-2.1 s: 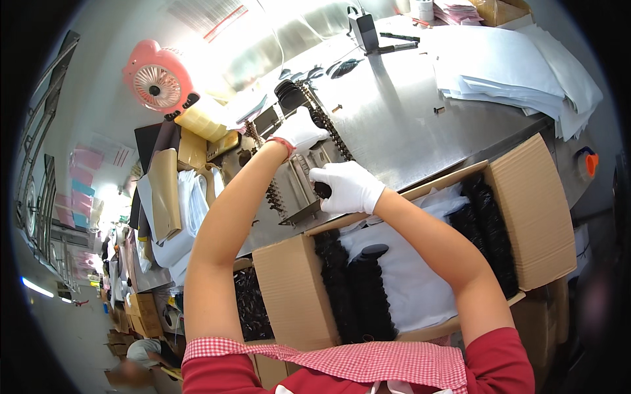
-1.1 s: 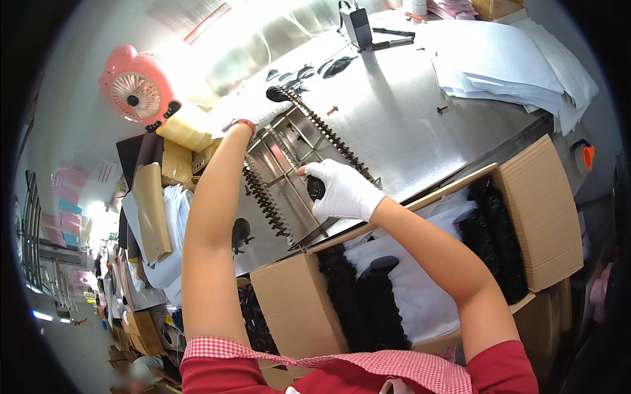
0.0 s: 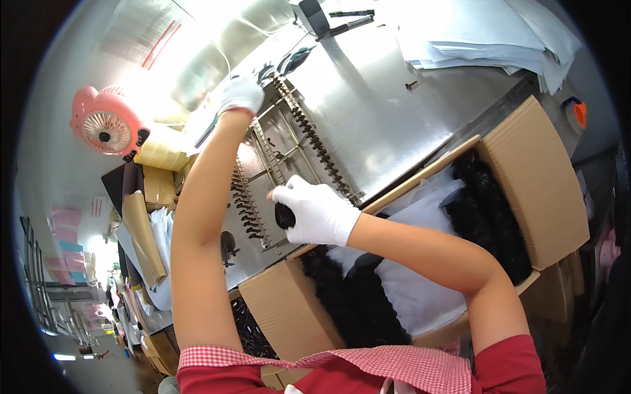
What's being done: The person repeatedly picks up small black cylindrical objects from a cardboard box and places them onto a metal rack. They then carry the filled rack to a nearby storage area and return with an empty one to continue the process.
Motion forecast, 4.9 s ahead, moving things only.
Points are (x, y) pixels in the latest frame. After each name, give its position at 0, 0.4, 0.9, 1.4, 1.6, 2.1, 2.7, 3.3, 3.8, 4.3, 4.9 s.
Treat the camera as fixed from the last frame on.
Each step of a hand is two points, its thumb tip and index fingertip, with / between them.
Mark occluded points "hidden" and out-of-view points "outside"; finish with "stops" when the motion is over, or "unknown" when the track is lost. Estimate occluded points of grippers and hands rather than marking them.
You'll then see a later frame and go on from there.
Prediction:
slotted metal lens rack: (281, 163) (281, 163) (281, 163) (281, 163) (281, 163) (235, 167) (208, 300) (228, 343) (236, 345) (299, 328) (539, 355)
stack of dark lenses: (284, 214) (300, 204) (345, 233) (356, 250) hidden hidden hidden hidden hidden hidden hidden
thin metal rods: hidden hidden hidden hidden hidden hidden (180, 284) (223, 299) (420, 105) hidden hidden
left hand: (255, 83)/(252, 80) (306, 199)/(301, 189) (363, 249)/(360, 231) (379, 240)/(361, 232) (373, 233)/(361, 230) (332, 242)/(297, 224) (217, 326)/(166, 316) (236, 351)/(205, 336) (229, 360)/(208, 339) (270, 356)/(243, 320) (499, 370)/(539, 377)
right hand: (293, 225)/(274, 194) (298, 229)/(295, 176) (403, 227)/(395, 197) (379, 232)/(376, 212) (329, 221)/(307, 210) (260, 203)/(268, 173) (291, 287)/(323, 278) (214, 262)/(230, 265) (491, 42)/(484, 44) (567, 99)/(564, 104) (515, 369)/(549, 349)

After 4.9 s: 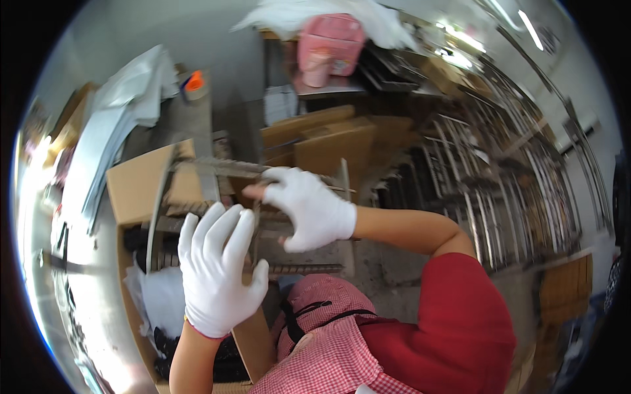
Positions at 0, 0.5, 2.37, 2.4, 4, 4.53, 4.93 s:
slotted metal lens rack: (246, 212) (459, 117) hidden hidden hidden hidden hidden
slotted metal lens rack: hidden hidden (404, 161) (404, 158) (73, 338) (98, 331) (99, 335)
left hand: (245, 265)/(243, 216) (242, 290)/(236, 267) (227, 292)/(226, 272) (230, 292)/(227, 271) (93, 375)/(92, 368) (128, 318)/(118, 322) (130, 324)/(119, 325)
right hand: (282, 233)/(257, 193) (465, 119)/(472, 108) (412, 160)/(415, 164) (411, 158)/(414, 162) (57, 304)/(61, 314) (117, 282)/(106, 268) (106, 293)/(92, 291)

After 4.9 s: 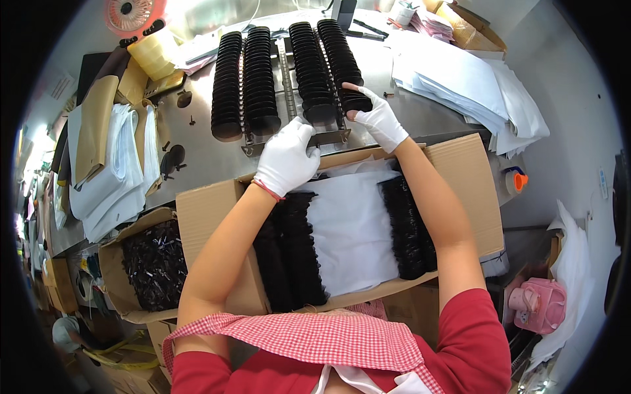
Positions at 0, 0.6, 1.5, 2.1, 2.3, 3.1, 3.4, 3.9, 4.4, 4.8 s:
stack of dark lenses: (357, 100) (326, 149) (324, 132) (325, 132) (326, 134) (323, 135) (320, 139) (325, 140) (319, 149) (313, 147)
left hand: (316, 151)/(312, 133) (323, 121)/(332, 122) (333, 126)/(333, 128) (336, 138)/(324, 134) (333, 138)/(327, 136) (339, 136)/(330, 135) (336, 142)/(327, 144) (316, 112)/(310, 110) (329, 154)/(329, 139) (327, 146)/(321, 130)
right hand: (348, 115)/(343, 89) (340, 143)/(328, 124) (358, 83)/(344, 64) (342, 64)/(337, 48) (338, 75)/(326, 55) (341, 41)/(345, 35) (328, 53)/(321, 41) (326, 145)/(310, 118) (317, 36)/(314, 26) (335, 30)/(329, 18)

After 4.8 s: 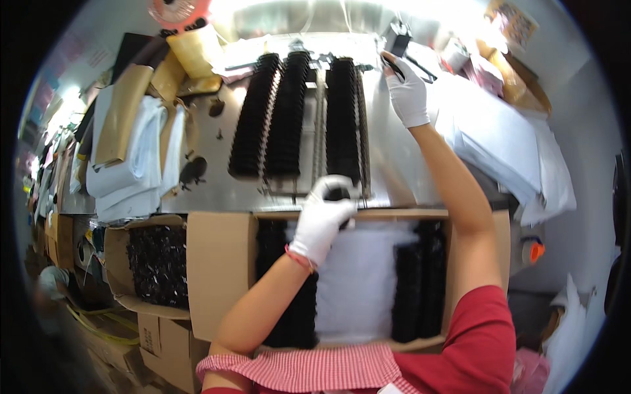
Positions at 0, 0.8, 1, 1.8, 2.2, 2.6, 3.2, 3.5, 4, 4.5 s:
slotted metal lens rack: (315, 133) (315, 133) (315, 133) (304, 133) (270, 143) stops
stack of dark lenses: (338, 199) (403, 233) (411, 235) hidden hidden hidden hidden hidden hidden hidden
stack of dark lenses: (282, 167) (282, 167) (282, 167) (288, 159) (276, 160) (234, 228) (287, 201) (284, 200) (273, 200) (287, 202)
left hand: (352, 204)/(350, 183) (386, 220)/(391, 211) (415, 236)/(400, 216) (270, 184)/(262, 175) (282, 183)/(281, 179) (247, 187)/(254, 175) (304, 201)/(309, 188) (304, 199)/(307, 185) (290, 165)/(290, 164) (307, 197)/(311, 186)
right hand: (386, 69)/(382, 54) (411, 235)/(409, 217) (416, 243)/(412, 231) (286, 165)/(312, 132) (288, 164)/(281, 137) (256, 213)/(248, 194) (290, 130)/(291, 103) (286, 127)/(270, 108) (302, 122)/(305, 105) (290, 106)/(279, 81)

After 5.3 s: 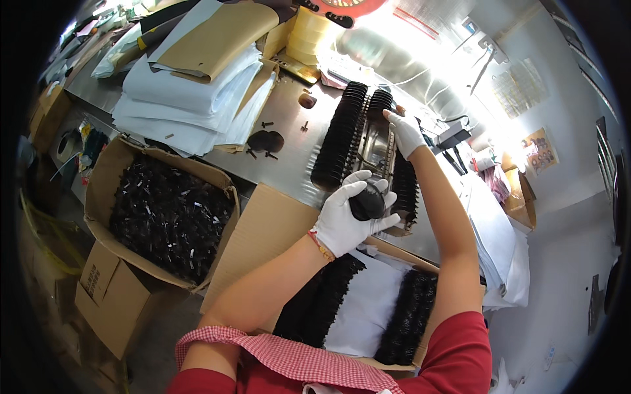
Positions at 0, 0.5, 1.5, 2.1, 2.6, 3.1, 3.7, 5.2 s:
stack of dark lenses: (367, 201) (365, 213) (358, 218) (386, 210) (416, 297) (413, 292) (412, 280) hidden
left hand: (362, 184)/(368, 176) (371, 219)/(363, 210) (365, 222)/(358, 209) (392, 182)/(388, 170) (423, 286)/(418, 274) (407, 293)/(409, 276) (401, 283)/(402, 262) (358, 351)/(364, 340)
right hand: (384, 112)/(392, 106) (355, 112)/(357, 95) (348, 92)/(351, 85) (399, 171)/(394, 151) (415, 302)/(417, 287) (417, 298)/(422, 285) (425, 275)/(429, 266) (374, 354)/(378, 347)

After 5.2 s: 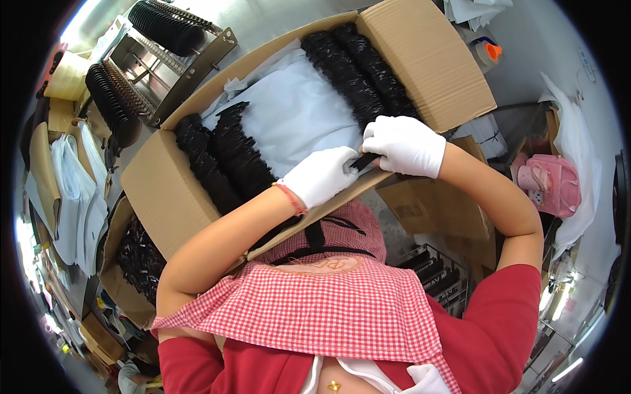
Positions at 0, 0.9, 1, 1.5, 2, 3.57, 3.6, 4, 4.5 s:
stack of dark lenses: (125, 130) (125, 130) (124, 125) (154, 126) (135, 143) (155, 91) (155, 90) (159, 91) (122, 101)
left hand: (353, 176)/(353, 157) (216, 118)/(204, 94) (150, 119)/(119, 107) (156, 132)/(149, 125) (148, 140)/(148, 139) (117, 97)/(97, 97) (118, 96)/(98, 96) (123, 91)/(117, 94) (121, 98)/(130, 91)
right hand: (374, 162)/(372, 151) (337, 148)/(333, 131) (264, 131)/(250, 114) (174, 103)/(175, 103) (142, 159)/(117, 123) (157, 102)/(142, 80) (159, 105)/(144, 84) (169, 101)/(149, 88) (117, 119)/(107, 79)

